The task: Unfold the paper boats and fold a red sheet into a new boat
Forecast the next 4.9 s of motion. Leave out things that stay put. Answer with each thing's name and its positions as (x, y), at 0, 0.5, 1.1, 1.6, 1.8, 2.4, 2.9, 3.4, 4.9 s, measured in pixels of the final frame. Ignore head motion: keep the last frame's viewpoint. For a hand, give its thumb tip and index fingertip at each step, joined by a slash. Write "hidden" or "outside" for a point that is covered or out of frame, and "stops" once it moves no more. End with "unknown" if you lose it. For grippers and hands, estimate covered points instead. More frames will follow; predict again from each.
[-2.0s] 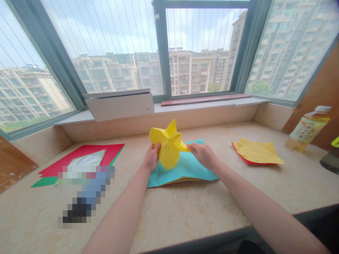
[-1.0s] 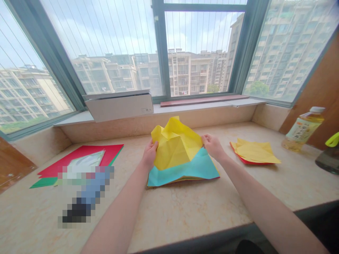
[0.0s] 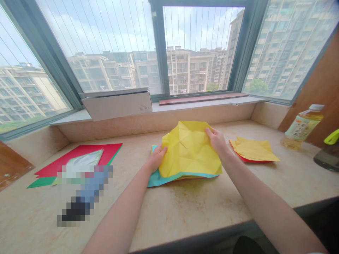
large creased yellow sheet: (190, 150) (189, 154) (179, 159) (183, 158) (183, 161) (178, 161) (178, 160) (181, 158) hidden
stack of large colored papers: (183, 176) (183, 176) (183, 176) (183, 176) (183, 176) (183, 176) (183, 176) (187, 189) (187, 190)
left hand: (170, 148)/(171, 144) (162, 147)/(167, 142) (152, 140)/(154, 140) (186, 164)/(186, 155) (188, 169)/(188, 158) (175, 164)/(174, 155) (162, 161)/(160, 154) (159, 161)/(157, 150) (156, 157)/(159, 152)
right hand: (205, 129)/(200, 131) (205, 133)/(203, 134) (199, 138)/(197, 131) (196, 144)/(193, 136) (196, 145)/(195, 144) (183, 156)/(185, 148) (191, 152)/(193, 144) (198, 150)/(200, 138) (206, 140)/(204, 136)

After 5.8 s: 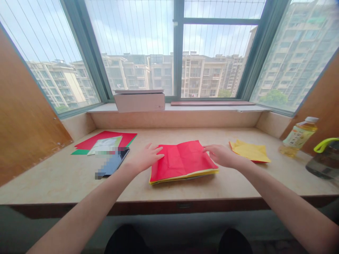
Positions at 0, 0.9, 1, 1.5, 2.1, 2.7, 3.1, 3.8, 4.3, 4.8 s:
stack of large colored papers: (182, 164) (181, 165) (181, 166) (183, 169) (182, 166) (180, 156) (177, 139) (178, 129) stops
large creased red sheet: (182, 160) (181, 162) (181, 162) (181, 162) (181, 160) (180, 153) (178, 138) (178, 129) stops
stack of small yellow and red paper squares: (251, 152) (251, 152) (251, 152) (251, 152) (251, 152) (251, 152) (251, 152) (251, 152) (251, 152) (244, 147)
left hand: (155, 157)/(164, 157) (177, 162)/(175, 154) (177, 162)/(175, 155) (178, 170)/(178, 159) (165, 180)/(171, 169) (164, 170)/(169, 163) unknown
right hand: (210, 153)/(200, 154) (181, 162)/(182, 153) (180, 165)/(181, 154) (187, 174)/(181, 164) (207, 175)/(197, 170) (204, 167)/(196, 163) (198, 149)/(192, 147) (195, 142)/(190, 137) (266, 161)/(263, 154) (256, 158)/(251, 157)

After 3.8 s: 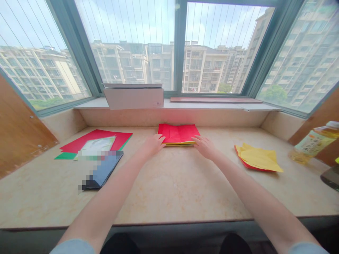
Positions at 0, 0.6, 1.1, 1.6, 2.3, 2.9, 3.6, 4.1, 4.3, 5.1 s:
stack of small yellow and red paper squares: (258, 159) (258, 159) (251, 153) (243, 147) (229, 138) (185, 153) (180, 154) (177, 150) (173, 152) (179, 149)
small yellow paper square: hidden hidden hidden hidden (242, 159) (242, 159) (242, 154) (215, 148) (192, 159) (179, 157)
left hand: (164, 145)/(165, 140) (156, 143)/(157, 144) (157, 144)/(158, 145) (159, 145)/(160, 146) (174, 155)/(175, 146) (181, 156)/(179, 149) (179, 155)/(179, 151) (176, 149)/(175, 147) (174, 149)/(177, 149) (177, 156)/(178, 148)
right hand: (197, 146)/(192, 139) (277, 171)/(273, 161) (264, 166)/(259, 163) unknown

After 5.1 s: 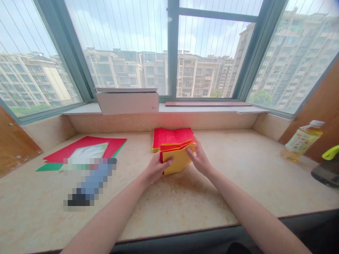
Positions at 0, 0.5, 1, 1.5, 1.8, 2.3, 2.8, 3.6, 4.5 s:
stack of small yellow and red paper squares: (176, 153) (179, 156) (184, 159) (185, 163) (181, 155) (177, 149) (178, 149) (174, 148) (183, 153)
small yellow paper square: (177, 160) (180, 160) (184, 161) (185, 163) (181, 155) (177, 149) (178, 149) (174, 148) (183, 153)
left hand: (175, 160)/(175, 152) (177, 158)/(179, 153) (181, 162)/(183, 158) (182, 162)/(187, 168) (178, 155)/(181, 160) (177, 154)/(178, 162) (179, 157)/(181, 163) (170, 148)/(170, 143) (177, 156)/(177, 152)
right hand: (188, 148)/(191, 135) (191, 146)/(190, 147) (200, 142)/(197, 147) (204, 140)/(197, 145) (194, 143)/(192, 146) (190, 146)/(188, 147) (190, 147)/(190, 145) (186, 154)/(185, 155) (195, 146)/(192, 145)

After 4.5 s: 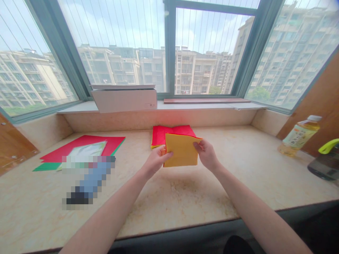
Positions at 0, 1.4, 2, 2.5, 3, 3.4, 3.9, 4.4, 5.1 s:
large creased red sheet: (173, 131) (173, 131) (173, 131) (173, 131) (173, 131) (173, 131) (173, 131) (174, 134) (178, 137)
stack of small yellow and red paper squares: (182, 150) (199, 129) (209, 133) (213, 132) stops
small yellow paper square: (182, 150) (200, 128) (209, 132) (212, 132) stops
left hand: (175, 153)/(176, 149) (163, 144)/(165, 148) (166, 151)/(164, 159) (160, 149)/(158, 158) (153, 159)/(148, 169) (143, 160)/(143, 168) (147, 153)/(149, 155) (154, 149)/(158, 143) (148, 139)/(149, 135)
right hand: (193, 143)/(191, 142) (205, 132)/(204, 133) (216, 133)/(217, 133) (223, 145)/(220, 142) (231, 149)/(226, 148) (231, 149)/(225, 148) (221, 152)/(216, 152) (198, 144)/(192, 138) (204, 140)/(203, 137)

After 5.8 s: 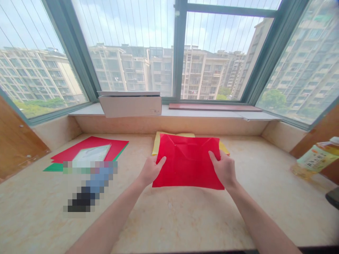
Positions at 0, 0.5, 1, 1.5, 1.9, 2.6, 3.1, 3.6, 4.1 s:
large creased red sheet: (188, 162) (179, 156) (176, 157) (179, 147) (182, 157) (180, 167) (186, 187) (188, 200) (189, 174)
left hand: (167, 157)/(169, 160) (172, 162)/(175, 163) (168, 156)/(170, 154) (162, 152)/(163, 147) (172, 165)/(175, 158) (176, 169)/(178, 162) (176, 164)/(181, 164) (173, 162)/(174, 171) (177, 165)/(180, 169)
right hand: (211, 152)/(211, 155) (196, 172)/(190, 157) (195, 169)/(190, 156) (216, 150)/(202, 150) (196, 167)/(194, 153) (196, 165)/(195, 150) (195, 164)/(190, 163) (197, 162)/(191, 165) (198, 161)/(193, 162)

